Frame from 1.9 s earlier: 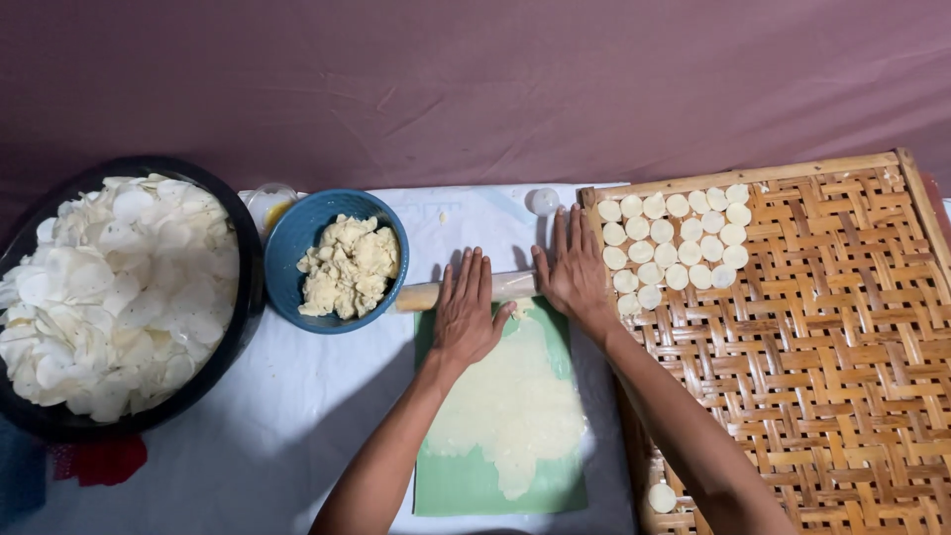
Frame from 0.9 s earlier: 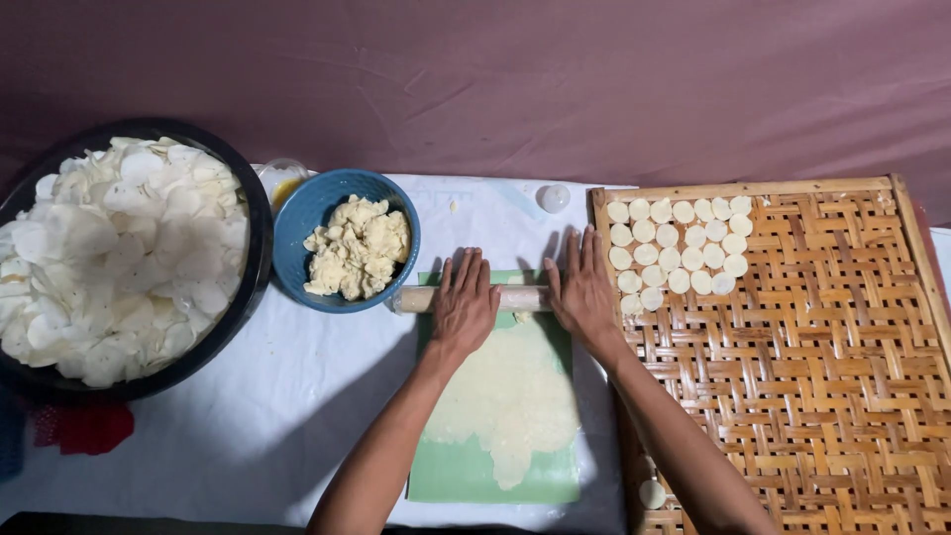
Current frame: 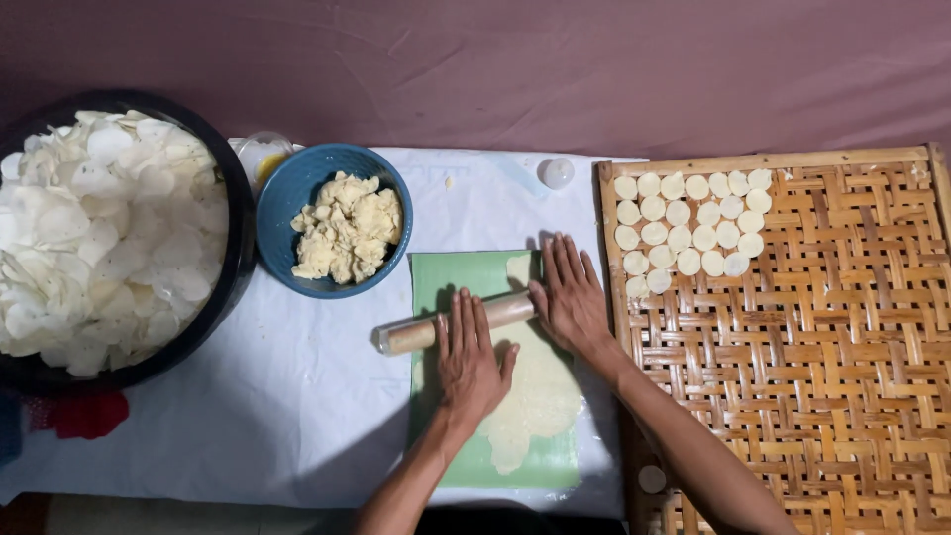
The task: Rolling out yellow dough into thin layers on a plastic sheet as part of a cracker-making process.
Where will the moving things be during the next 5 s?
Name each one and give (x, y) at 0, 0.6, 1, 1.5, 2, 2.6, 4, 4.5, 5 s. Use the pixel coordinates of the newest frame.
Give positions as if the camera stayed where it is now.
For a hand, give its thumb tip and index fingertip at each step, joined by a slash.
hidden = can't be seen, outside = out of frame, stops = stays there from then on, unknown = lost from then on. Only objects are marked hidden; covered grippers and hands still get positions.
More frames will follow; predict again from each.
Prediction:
plastic-wrapped wooden rolling pin: (478, 317) (468, 312) (466, 341) (477, 337) (453, 338) (453, 338) (459, 325) (454, 268) (476, 282)
small lump of yellow dough: hidden hidden hidden hidden (360, 241) (341, 236) (458, 285) (454, 293) (444, 293)
left hand: (517, 343)/(478, 299) (513, 320)/(470, 273) (499, 369)/(480, 326) (479, 356)/(458, 360) (393, 314)/(372, 282) (391, 250)/(389, 247) (444, 344)/(444, 317) (448, 304)/(434, 277) (464, 308)/(470, 276)
right hand: (528, 283)/(544, 242) (519, 262)/(542, 222) (525, 325)/(546, 278) (397, 275)/(405, 242) (404, 241)/(416, 237) (414, 242)/(416, 233) (513, 301)/(511, 265) (510, 289)/(528, 282) (479, 311)/(494, 300)

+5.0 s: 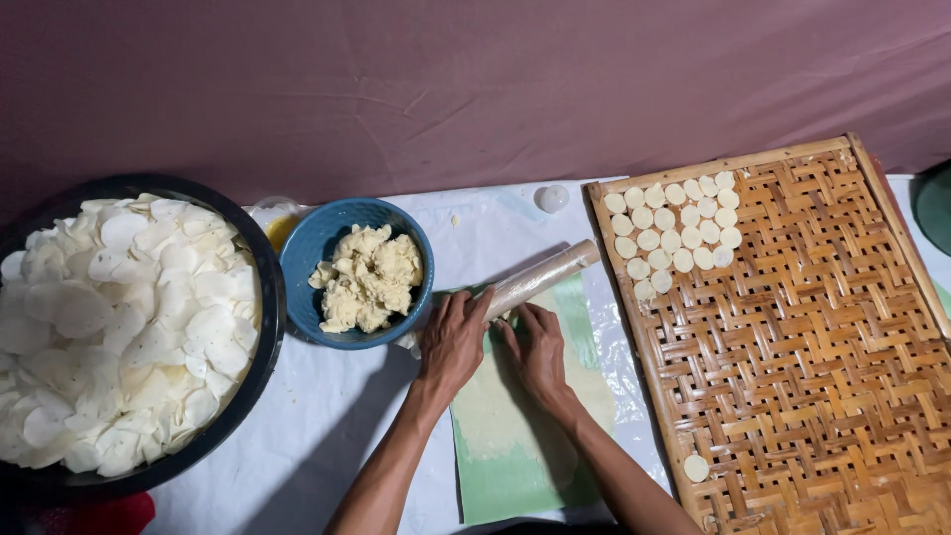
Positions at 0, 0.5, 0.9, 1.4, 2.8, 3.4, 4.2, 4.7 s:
plastic-wrapped wooden rolling pin: (501, 297) (499, 305) (493, 310) (492, 323) (517, 377) (511, 359) (512, 357) (512, 376)
left hand: (485, 325)/(487, 293) (475, 322)/(494, 299) (495, 328)/(480, 293) (485, 314)/(473, 295) (504, 433)/(509, 386) (528, 383)/(479, 348) (534, 385)/(482, 347) (513, 418)/(487, 377)
right hand: (499, 326)/(511, 312) (522, 253)/(539, 223) (521, 263)/(537, 228) (526, 286)/(548, 250) (564, 360)/(579, 316) (536, 311)/(540, 265) (524, 316)/(532, 270) (536, 343)/(548, 294)

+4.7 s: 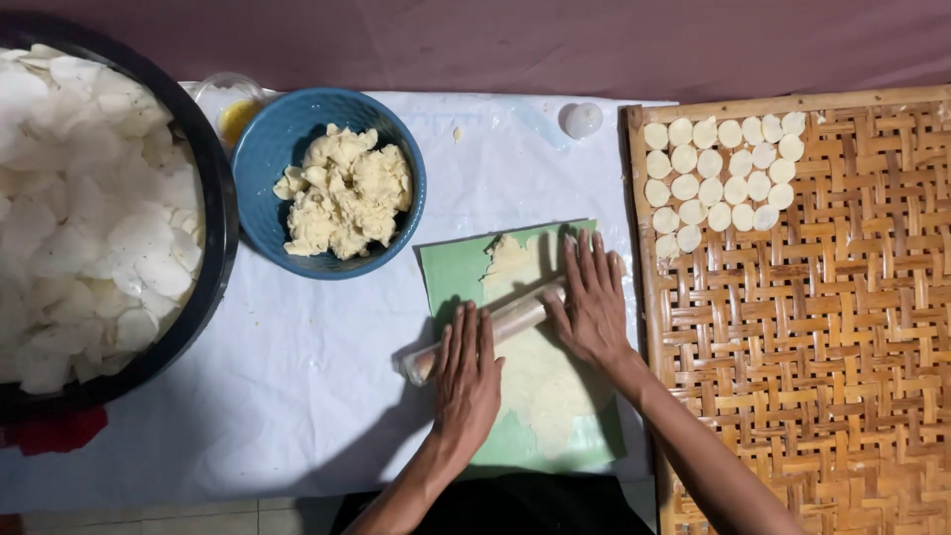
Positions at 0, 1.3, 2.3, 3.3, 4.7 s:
plastic-wrapped wooden rolling pin: (511, 320) (487, 334) (478, 279) (476, 245) (480, 255)
left hand: (503, 361)/(484, 315) (486, 342)/(446, 305) (496, 285)/(452, 238) (467, 265)/(455, 231) (476, 274)/(466, 240)
right hand: (545, 289)/(570, 235) (520, 301)/(545, 248) (530, 196)/(543, 162) (610, 225)/(620, 204) (546, 223)/(564, 183)

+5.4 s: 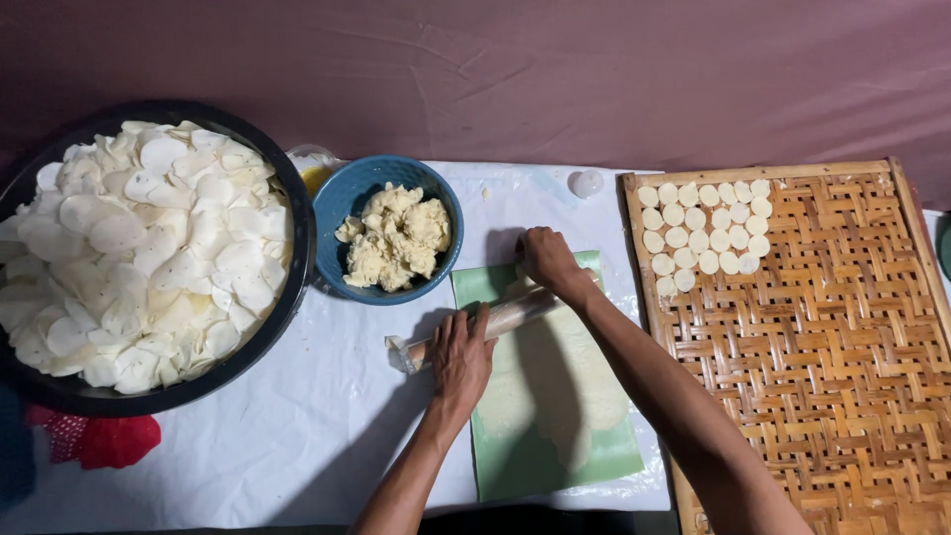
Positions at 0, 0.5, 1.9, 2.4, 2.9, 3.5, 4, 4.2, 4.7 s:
plastic-wrapped wooden rolling pin: (498, 320) (489, 349) (481, 290) (466, 308) (464, 308) (465, 301) (470, 307) (473, 323) (494, 361)
small lump of yellow dough: (525, 269) (530, 250) (492, 307) hidden hidden (472, 297) stops
left hand: (494, 340)/(484, 306) (486, 369)/(481, 336) (476, 317)/(464, 287) (460, 321)/(461, 295) (478, 326)/(457, 293) (478, 312)/(453, 279) (481, 312)/(452, 280) (482, 342)/(465, 307) (494, 393)/(491, 350)
right hand: (525, 258)/(527, 255) (539, 233)/(536, 232) (505, 310)/(508, 297) (506, 240)/(519, 210) (505, 261)/(518, 221) (511, 264)/(526, 225) (508, 259)/(517, 221) (519, 286)/(523, 248) (538, 324)/(544, 283)

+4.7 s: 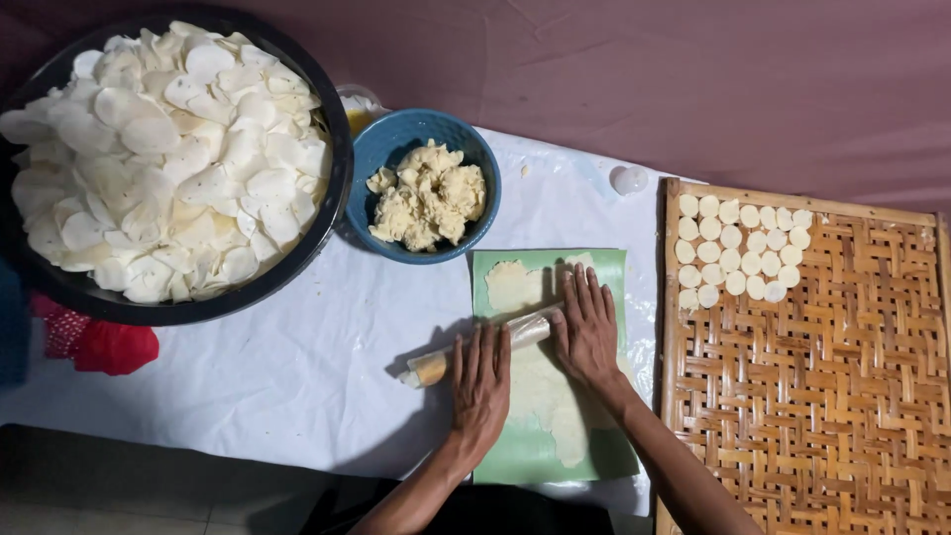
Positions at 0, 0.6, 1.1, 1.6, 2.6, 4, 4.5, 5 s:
plastic-wrapped wooden rolling pin: (502, 339) (494, 330) (487, 326) (492, 313) (511, 288) (496, 323) (483, 311) (483, 311)
green plastic sheet with flattened dough: (553, 364) (553, 364) (553, 364) (548, 368) (533, 369) (479, 396) stops
left hand: (496, 371)/(503, 327) (532, 347)/(490, 310) (525, 344)/(488, 305) (486, 344)/(474, 311) (508, 316)/(496, 286) (497, 351)/(493, 309) (498, 301)/(460, 274) (491, 291)/(456, 264)
right hand: (554, 311)/(567, 272) (528, 289)/(545, 242) (523, 283)/(540, 235) (615, 254)/(619, 241) (643, 297)/(642, 296) (548, 276)/(550, 240) (521, 249)/(535, 206) (518, 246)/(536, 204)

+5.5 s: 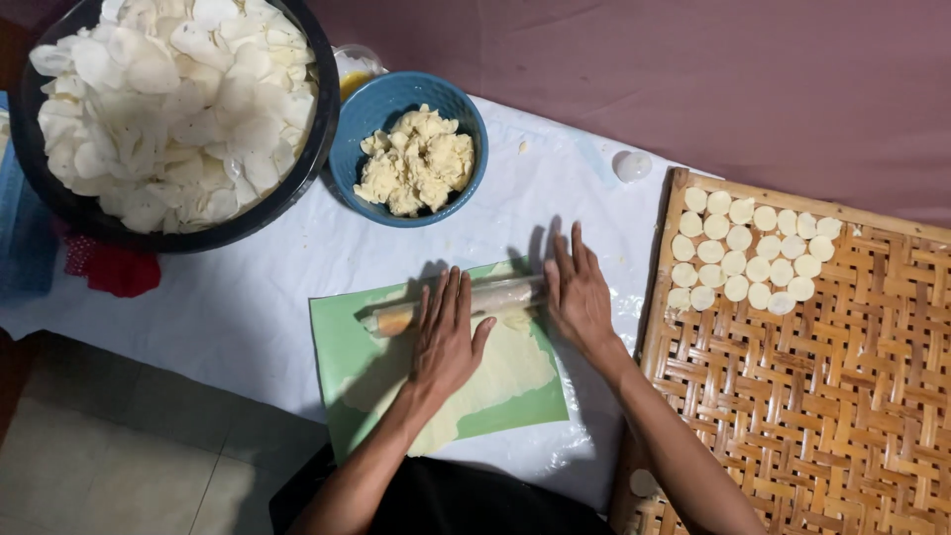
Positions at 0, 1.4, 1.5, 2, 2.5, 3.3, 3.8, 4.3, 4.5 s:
plastic-wrapped wooden rolling pin: (468, 305) (468, 309) (475, 314) (472, 305) (477, 328) (491, 342) (506, 364) (485, 354) (500, 353)
left hand: (493, 318)/(467, 275) (487, 293)/(460, 259) (493, 309)/(466, 271) (492, 277)/(457, 242) (477, 291)/(451, 257) (512, 351)/(471, 306) (498, 384)/(483, 340) (482, 378)/(458, 330) (479, 385)/(450, 338)
right hand: (548, 264)/(556, 236) (536, 264)/(560, 224) (542, 277)/(564, 236) (532, 248)/(561, 208) (548, 289)/(572, 251) (548, 307)/(570, 262) (578, 372)/(625, 315) outside/(352, 202) (545, 267)/(552, 227)

